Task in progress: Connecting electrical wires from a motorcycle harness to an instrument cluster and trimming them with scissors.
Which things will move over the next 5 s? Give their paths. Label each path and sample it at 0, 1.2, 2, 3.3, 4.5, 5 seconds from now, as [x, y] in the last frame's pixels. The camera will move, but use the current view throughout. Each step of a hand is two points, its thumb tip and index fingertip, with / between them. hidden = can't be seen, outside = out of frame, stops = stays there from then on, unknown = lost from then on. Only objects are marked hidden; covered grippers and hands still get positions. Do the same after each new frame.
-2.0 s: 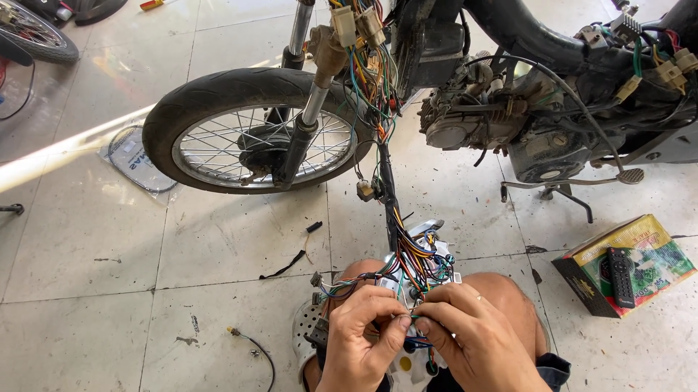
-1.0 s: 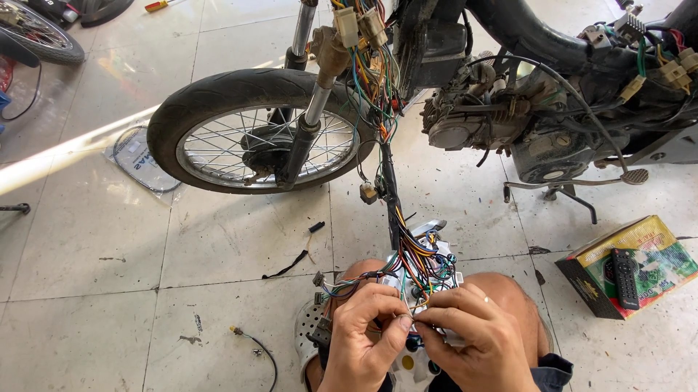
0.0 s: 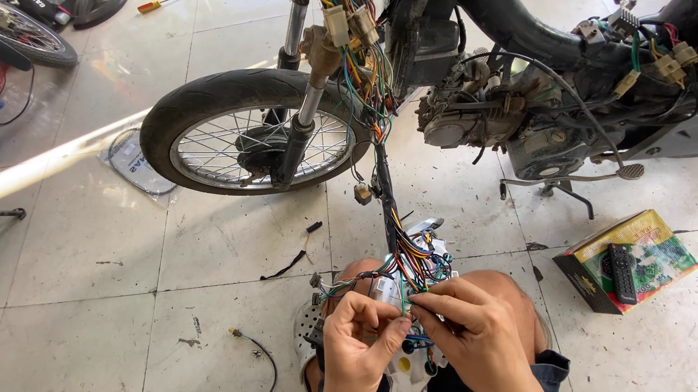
left hand: [407, 318]/[378, 327] [401, 306]/[371, 297] [401, 309]/[367, 304] [402, 310]/[402, 300] [405, 297]/[405, 288] [402, 299]/[401, 288]
right hand: [416, 310]/[413, 303] [414, 306]/[408, 294] [410, 307]/[405, 291] [414, 303]/[411, 293] [421, 293]/[415, 281] [418, 302]/[407, 300]

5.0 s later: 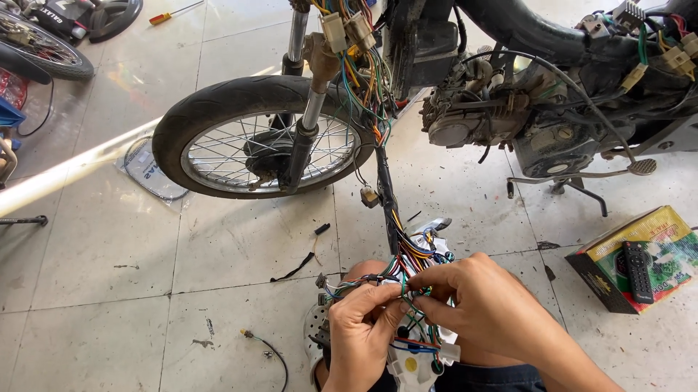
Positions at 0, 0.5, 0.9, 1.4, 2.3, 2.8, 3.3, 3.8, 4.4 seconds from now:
left hand: [404, 298]/[403, 287] [400, 297]/[406, 283] [399, 299]/[408, 282] [396, 301]/[405, 284] [398, 305]/[409, 292] [418, 304]/[411, 297] [412, 304]/[412, 304] [407, 313]/[408, 313] [409, 309]/[411, 297]

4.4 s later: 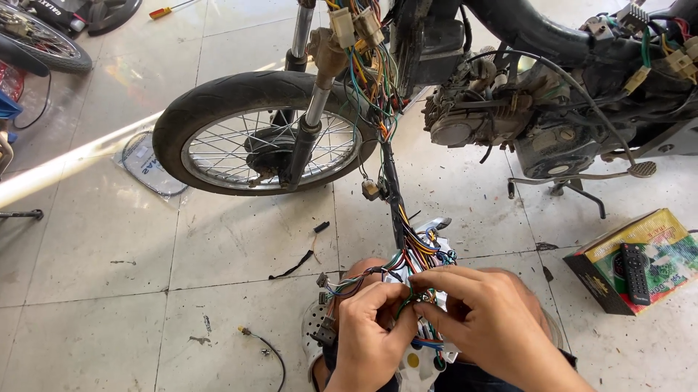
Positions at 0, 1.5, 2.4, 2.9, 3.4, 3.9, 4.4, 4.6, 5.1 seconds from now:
right hand: [424, 306]/[416, 284] [425, 304]/[424, 267] [423, 301]/[416, 295] [422, 295]/[420, 297] [431, 288]/[431, 287] [426, 297]/[426, 295] [424, 296]/[425, 291] [426, 295]/[421, 286] [426, 296]/[429, 290]

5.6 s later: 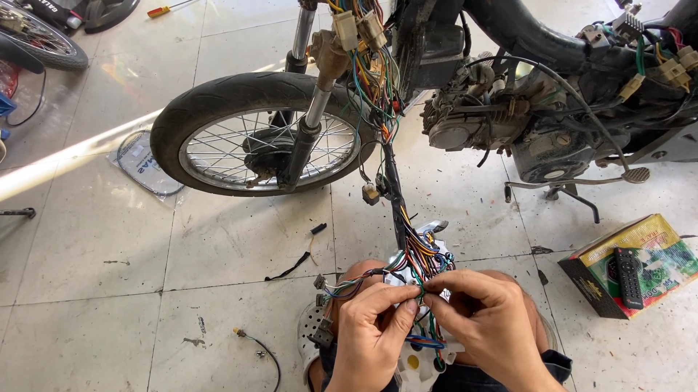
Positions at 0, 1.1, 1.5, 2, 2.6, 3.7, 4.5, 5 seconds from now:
multicolored wiring harness: [418, 256] [417, 256] [418, 257] [416, 258] [416, 257] [418, 254] [432, 246] [469, 267]
left hand: [414, 300]/[421, 290] [415, 303]/[420, 288] [415, 304]/[422, 288] [414, 303]/[422, 288] [417, 305]/[426, 291] [416, 309]/[417, 292] [405, 294]/[406, 277] [463, 311]/[427, 320]
right hand: [427, 299]/[427, 291] [429, 292]/[424, 288] [429, 295]/[425, 290] [428, 295]/[433, 286] [430, 287]/[432, 293] [426, 289]/[424, 277] outside/[606, 381] outside/[518, 290]

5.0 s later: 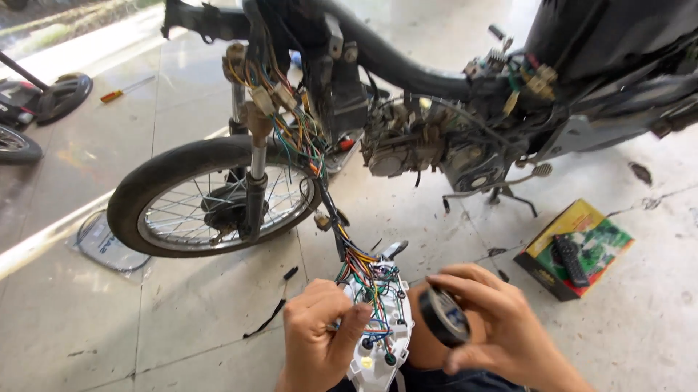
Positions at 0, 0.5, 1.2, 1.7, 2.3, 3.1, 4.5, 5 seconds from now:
multicolored wiring harness: [358, 267] [314, 276] stops
roll of black electrical tape: [443, 316] [367, 291] [343, 275] [349, 276] [347, 279] [350, 281] [354, 290] [351, 288]
left hand: [369, 305]/[350, 322] [371, 307]/[364, 291] [358, 296]/[351, 292] [362, 298]/[358, 293] [364, 300]/[354, 295] [376, 304]/[359, 287] [368, 316]/[361, 267] [364, 299]/[321, 239]
right hand: [448, 371]/[430, 283] [397, 296]/[397, 262] [373, 288]/[377, 285] [384, 280]/[384, 280] [379, 287]/[378, 282] [381, 288]/[399, 257] [347, 310]/[340, 260] [377, 263]/[356, 261]

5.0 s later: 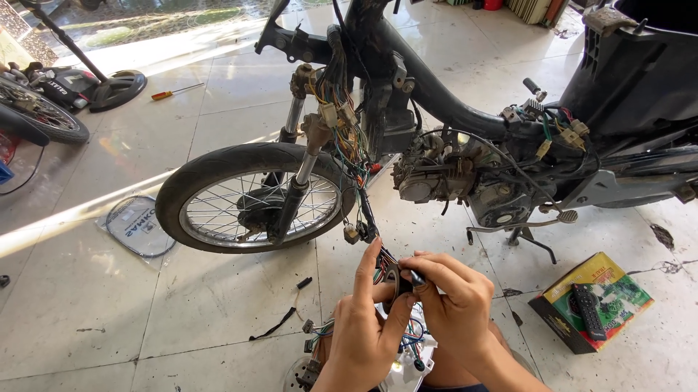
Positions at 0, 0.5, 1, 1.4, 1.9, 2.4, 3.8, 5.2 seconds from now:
multicolored wiring harness: [384, 259] [384, 259] [384, 259] [384, 259] [398, 260] [398, 261] [380, 266] [377, 269]
roll of black electrical tape: [397, 285] [406, 270] hidden hidden hidden hidden hidden hidden
strip of black electrical tape: hidden hidden [465, 188] [438, 260] [413, 274] [418, 287] [422, 293] [401, 304]
left hand: [410, 296]/[373, 238] [424, 258]/[413, 233] [471, 362]/[463, 358] [425, 365]/[410, 391] [387, 292]/[402, 273] [400, 307]/[401, 288] [386, 303]/[390, 296] [387, 304]/[390, 288]
right hand: [422, 267]/[404, 261] [424, 242]/[425, 234] [464, 193]/[462, 180] [435, 269]/[432, 245] [407, 303]/[406, 269] [409, 311]/[411, 283] [409, 312]/[409, 287] [412, 309]/[404, 303]

